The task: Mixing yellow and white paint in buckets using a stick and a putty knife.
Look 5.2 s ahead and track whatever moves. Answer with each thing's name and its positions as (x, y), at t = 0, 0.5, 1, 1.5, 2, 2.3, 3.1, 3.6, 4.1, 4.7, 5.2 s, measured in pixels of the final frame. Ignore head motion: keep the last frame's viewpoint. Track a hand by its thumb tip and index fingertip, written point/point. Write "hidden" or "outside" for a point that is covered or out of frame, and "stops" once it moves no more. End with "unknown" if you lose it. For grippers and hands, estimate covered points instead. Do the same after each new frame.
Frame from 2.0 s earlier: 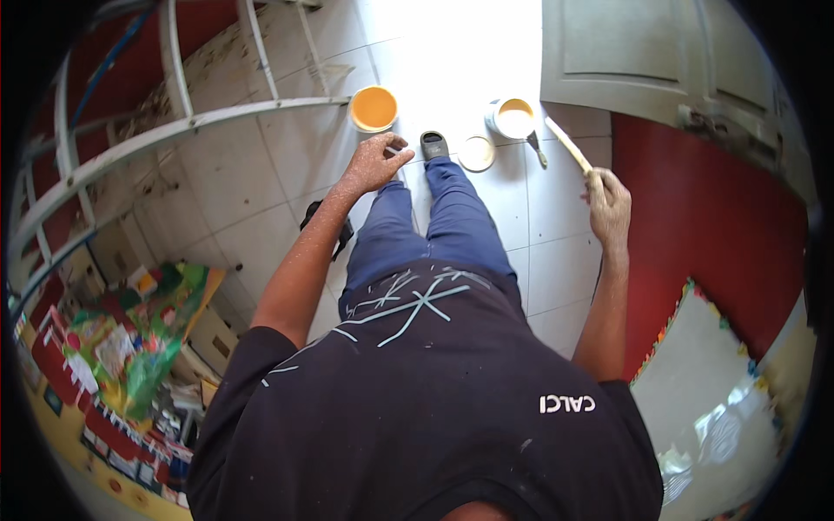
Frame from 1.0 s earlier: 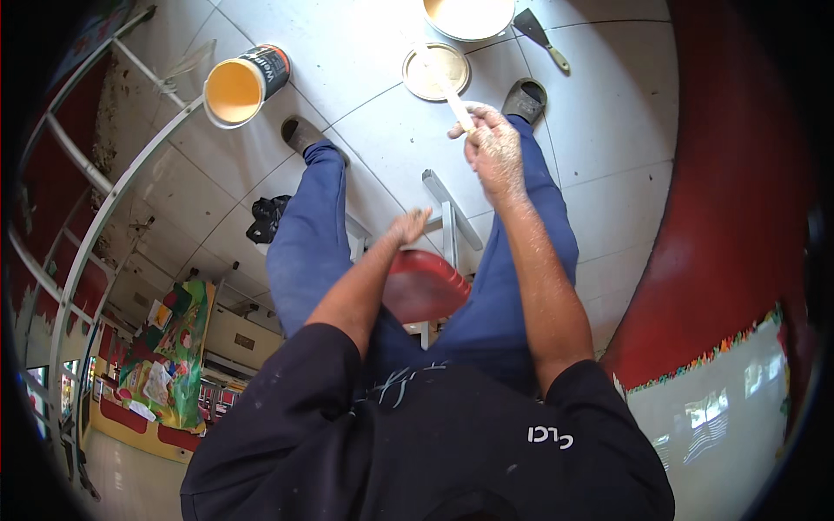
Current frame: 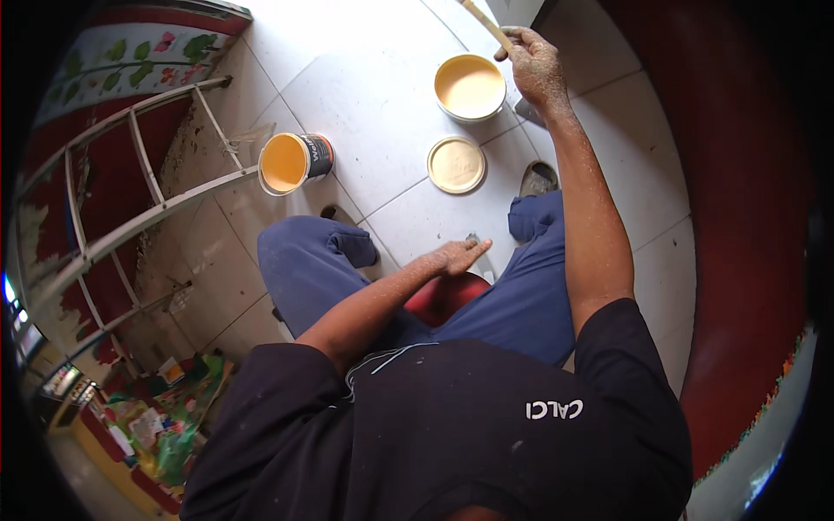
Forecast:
wooden stirring stick: (485, 21) (524, 74) (476, 82) (495, 97) (489, 74) (469, 84) (489, 108) (477, 94) (484, 79) (494, 62) (493, 63)
left hand: (491, 242)/(478, 246) (369, 169)/(380, 159) (438, 42)/(437, 57) (363, 30)/(370, 40) (364, 27)/(371, 39) (358, 22)/(370, 35) (359, 16)/(373, 27) (359, 7)/(376, 19) (353, 5)/(373, 19) stops
right hand: (511, 49)/(500, 35) (575, 100)/(568, 80) (499, 86)/(495, 84) (501, 98)/(505, 100) (495, 73)/(501, 71) (477, 84)/(479, 82) (493, 107)/(499, 105) (483, 90)/(488, 88) (473, 75)/(479, 73) (499, 68)/(508, 63) (499, 75)/(507, 69)

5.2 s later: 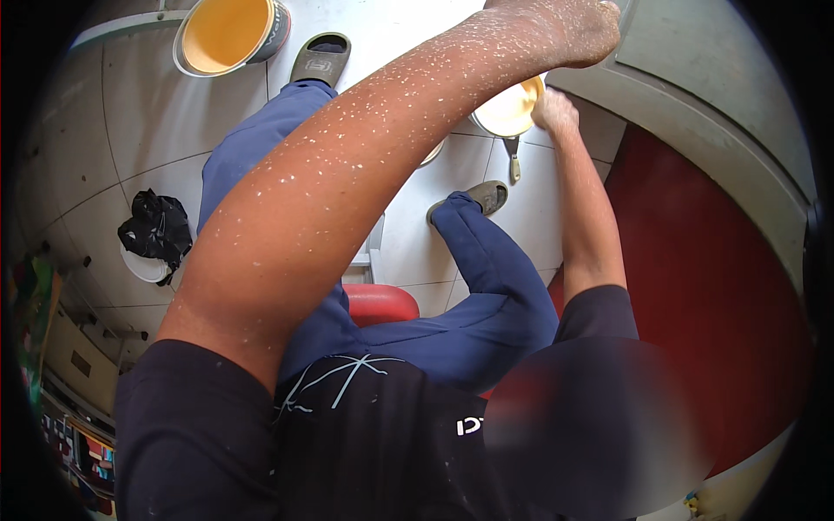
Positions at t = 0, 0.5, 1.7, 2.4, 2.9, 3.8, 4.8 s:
wooden stirring stick: (536, 90) (533, 113) (506, 90) (513, 97) (499, 101) (510, 127) (470, 102)
right hand: (532, 105)/(540, 104) (532, 117)/(537, 113) (510, 95)/(514, 99) (518, 113)/(519, 106) (515, 107)/(514, 102) (510, 117)/(513, 114) (498, 116)/(499, 113)

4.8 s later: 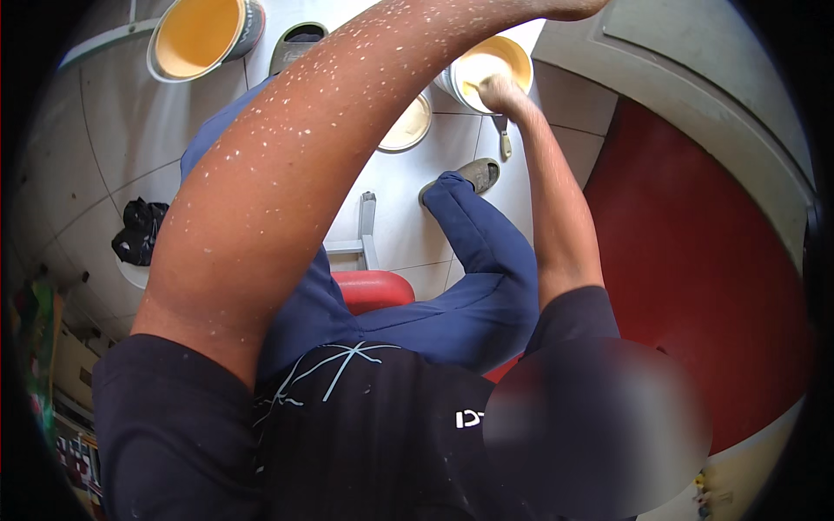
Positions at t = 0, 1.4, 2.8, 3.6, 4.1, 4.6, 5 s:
wooden stirring stick: (476, 86) (512, 108) (496, 79) (502, 74) (544, 75) (534, 112) (530, 105)
right hand: (504, 101)/(505, 97) (513, 104)/(515, 105) (513, 87)/(516, 89) (514, 80)/(520, 83) (545, 85)/(552, 91) (525, 101)/(535, 103) (528, 103)/(539, 102)

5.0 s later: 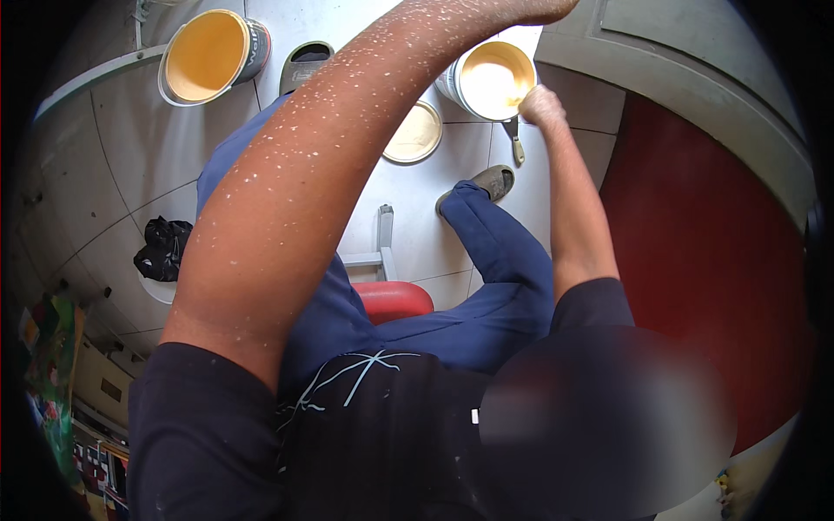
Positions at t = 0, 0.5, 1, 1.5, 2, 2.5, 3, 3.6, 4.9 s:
wooden stirring stick: (519, 102) (489, 101) (488, 75) (513, 78) (511, 74) (487, 83) (519, 87) (480, 82) (494, 107)
right hand: (516, 100)/(527, 97) (490, 95)/(495, 94) (498, 79)/(507, 82) (515, 88)/(521, 88) (509, 83)/(520, 80) (505, 84)/(510, 85) (523, 88)/(533, 89) (495, 83)/(504, 85) (493, 106)/(500, 105)

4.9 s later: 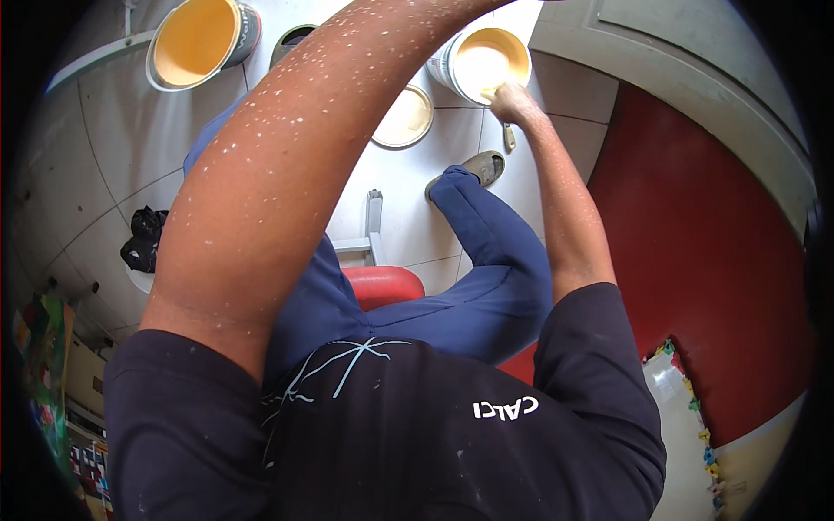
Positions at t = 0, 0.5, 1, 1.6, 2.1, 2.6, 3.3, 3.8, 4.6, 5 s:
wooden stirring stick: (490, 94) (480, 76) (486, 48) (523, 61) (530, 89) (518, 101) (505, 54) (508, 56) (480, 59) (474, 59)
left hand: outside outside outside outside outside outside outside outside outside/(534, 1) (550, 12)/(524, 11)
right hand: (490, 92)/(497, 92) (495, 75)/(504, 73) (502, 61)/(512, 65) (523, 66)/(535, 73) (522, 87)/(538, 88) (520, 96)/(527, 95) (503, 58)/(513, 67) (513, 64)/(512, 68) (491, 68)/(489, 70) (483, 68)/(483, 66)

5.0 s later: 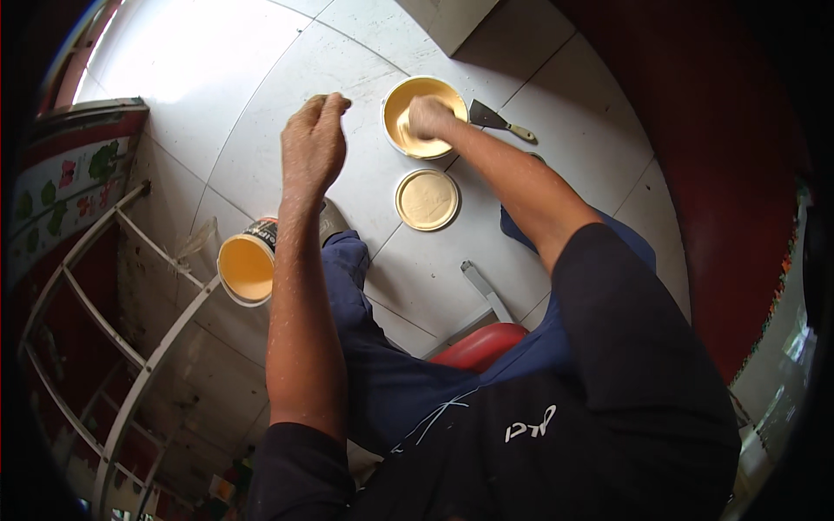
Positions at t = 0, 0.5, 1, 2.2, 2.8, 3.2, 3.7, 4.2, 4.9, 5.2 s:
wooden stirring stick: (408, 125) (404, 114) (454, 117) (467, 157) (475, 139) (466, 143) (491, 151) (506, 146) (462, 136) (440, 127)
left hand: (336, 97)/(341, 105) (386, 84)/(385, 91) (319, 84)/(329, 90) (339, 97)/(338, 100) (339, 95)/(338, 100) (334, 99)/(339, 105) (340, 92)/(339, 95) unknown
right hand: (420, 124)/(421, 120) (416, 113)/(421, 109) (502, 136)/(502, 131) (512, 181)/(502, 166) (526, 160)/(521, 157) (506, 171)/(498, 176) (532, 172)/(527, 170) (556, 163)/(551, 166) (506, 178)/(500, 159) (483, 169)/(478, 149)

